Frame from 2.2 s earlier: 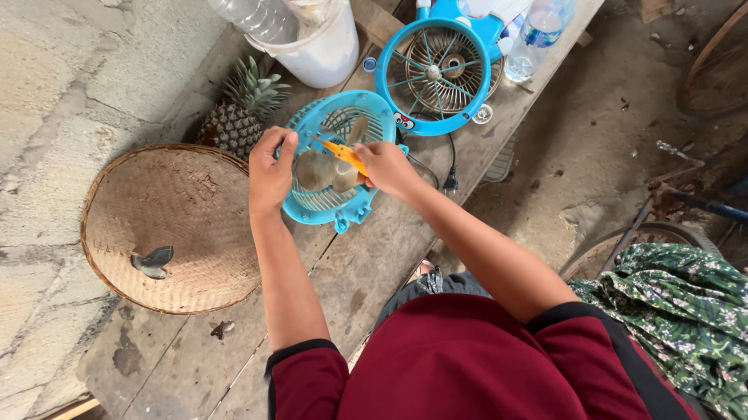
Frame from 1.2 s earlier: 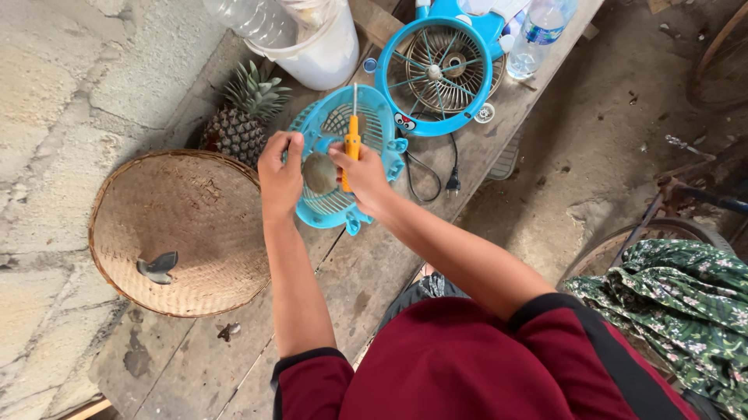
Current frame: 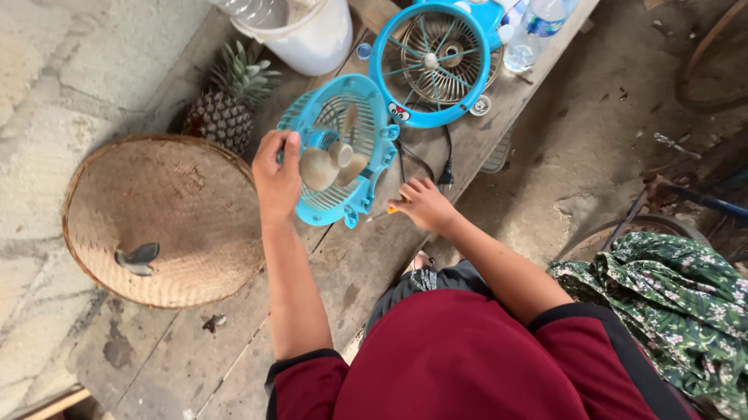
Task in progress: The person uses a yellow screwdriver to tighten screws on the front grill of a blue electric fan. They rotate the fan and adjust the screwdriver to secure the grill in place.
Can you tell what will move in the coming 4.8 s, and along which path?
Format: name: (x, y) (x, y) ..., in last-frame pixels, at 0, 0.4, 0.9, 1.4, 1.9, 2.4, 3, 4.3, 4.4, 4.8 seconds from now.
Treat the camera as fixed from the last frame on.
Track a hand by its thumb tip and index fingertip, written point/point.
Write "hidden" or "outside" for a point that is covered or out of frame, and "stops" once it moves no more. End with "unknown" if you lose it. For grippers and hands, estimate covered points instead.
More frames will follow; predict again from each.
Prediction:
yellow screwdriver: (395, 209) (393, 200) (410, 175) stops
left hand: (295, 134)/(296, 141) (300, 138)/(300, 144) (292, 132)/(296, 142) (292, 133)/(297, 142) (293, 130)/(298, 140) (295, 132)/(298, 139) (295, 130)/(298, 139) (301, 121)/(301, 129) (294, 120)/(296, 129) (286, 117)/(294, 124)
right hand: (405, 210)/(387, 203) (404, 206)/(389, 191) (318, 142)/(321, 134) (307, 141)/(312, 134) (307, 139)/(310, 135) (307, 138)/(309, 132) (306, 135)/(312, 130) (383, 151)/(395, 120) (357, 171)/(361, 126) (319, 170)/(312, 121)

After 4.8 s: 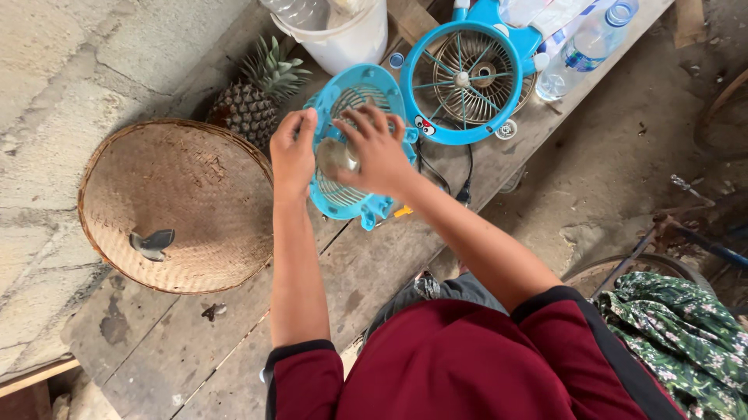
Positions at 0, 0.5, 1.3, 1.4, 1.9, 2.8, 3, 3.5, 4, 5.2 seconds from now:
blue fan housing with blades: (356, 145) (361, 150) (369, 153) (365, 153) (348, 170) (356, 183) (354, 187) (355, 193) (376, 205) (362, 197)
yellow screwdriver: (403, 211) (403, 211) (403, 211) (403, 211) (403, 211) (403, 211) (403, 211) (394, 201) (226, 146) (339, 115)
left hand: (312, 112)/(319, 120) (333, 123)/(334, 129) (340, 128)/(341, 134) (338, 127)/(337, 131) (267, 157)/(279, 174) (292, 162)/(292, 165) (294, 171)/(290, 173) (304, 184)/(287, 186) (339, 216)/(308, 216) (397, 218)/(382, 144)
right hand: (337, 169)/(337, 119) (348, 133)/(353, 127) (364, 189)/(341, 174) (384, 170)/(372, 149) (417, 171)/(435, 140) (437, 166)/(444, 154) (444, 178)/(448, 165) (466, 211)/(461, 197) (410, 199)/(413, 176) (412, 198)/(407, 177)

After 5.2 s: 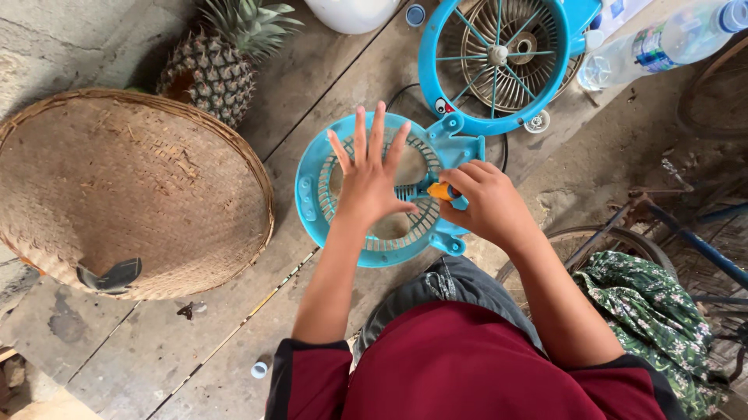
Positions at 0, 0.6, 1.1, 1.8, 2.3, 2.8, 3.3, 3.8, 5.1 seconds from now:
yellow screwdriver: (441, 190) (442, 205) (446, 249) (458, 297) (457, 304) (452, 266) (471, 242) (464, 223) (433, 244)
left hand: (414, 214)/(405, 123) (406, 174)/(394, 139) (409, 174)/(399, 138) (408, 200)/(422, 158) (424, 216)/(427, 171) (429, 209)/(427, 171) (409, 195)/(417, 159) (394, 161)/(382, 116) (418, 203)/(421, 149)
right hand: (444, 204)/(442, 179) (456, 218)/(444, 195) (445, 222)/(430, 202) (443, 215)/(433, 210) (424, 213)/(421, 190) (423, 209)/(426, 195) (437, 203)/(436, 187) (444, 197)/(437, 181) (427, 185)/(429, 161)

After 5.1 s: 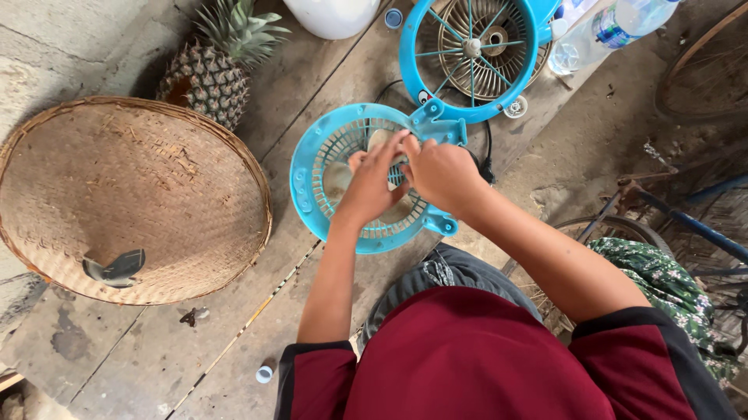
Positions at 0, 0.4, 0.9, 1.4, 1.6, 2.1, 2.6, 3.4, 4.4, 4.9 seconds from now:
left hand: (407, 188)/(404, 134) (413, 176)/(411, 153) (417, 176)/(415, 147) (418, 174)/(413, 142) (422, 181)/(424, 142) (419, 176)/(418, 143) (425, 178)/(424, 148) (415, 170)/(418, 153) (420, 177)/(416, 150) (421, 173)/(421, 154)
right hand: (414, 169)/(413, 147) (411, 177)/(413, 156) (409, 183)/(411, 161) (412, 176)/(409, 157) (422, 176)/(411, 164) (424, 173)/(411, 164) (422, 177)/(415, 169) (417, 178)/(415, 158) stops

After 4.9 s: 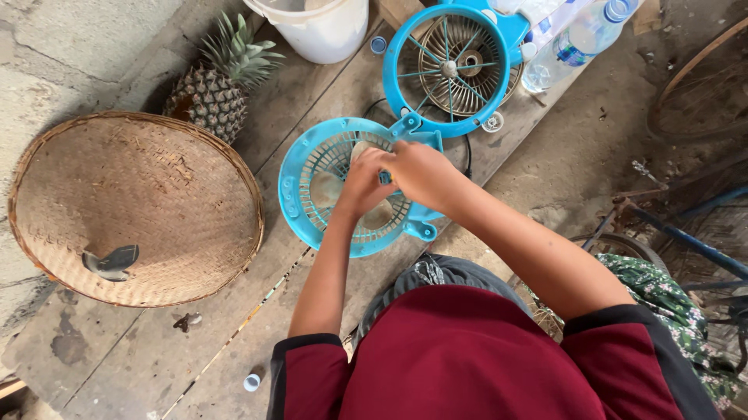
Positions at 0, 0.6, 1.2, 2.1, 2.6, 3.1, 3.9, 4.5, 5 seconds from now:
right hand: (394, 180)/(390, 167) (399, 182)/(391, 179) (400, 180)/(395, 176) (395, 179)/(385, 165) (397, 175)/(393, 167) (398, 175)/(398, 163) (403, 183)/(398, 180) (398, 177)/(395, 161) (395, 183)/(394, 162)

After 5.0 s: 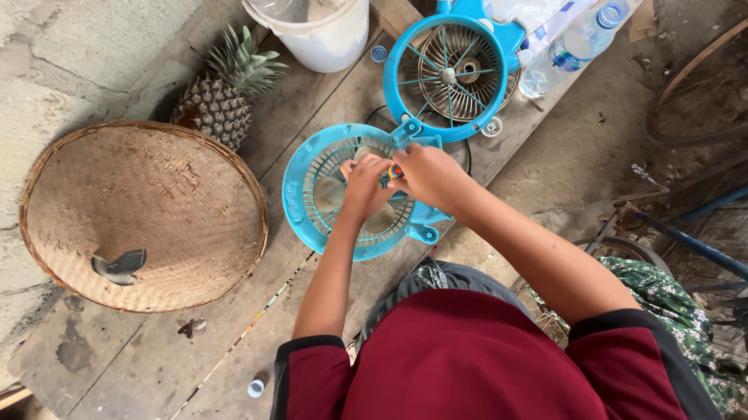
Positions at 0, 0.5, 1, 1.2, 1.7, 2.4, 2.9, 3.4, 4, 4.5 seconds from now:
right hand: (395, 187)/(394, 167) (390, 184)/(395, 171) (397, 186)/(394, 173) (399, 188)/(390, 178) (395, 191)/(385, 171) (400, 183)/(386, 163) (403, 186)/(390, 163) (398, 182)/(393, 149) (395, 180)/(392, 146) (399, 179)/(391, 152)

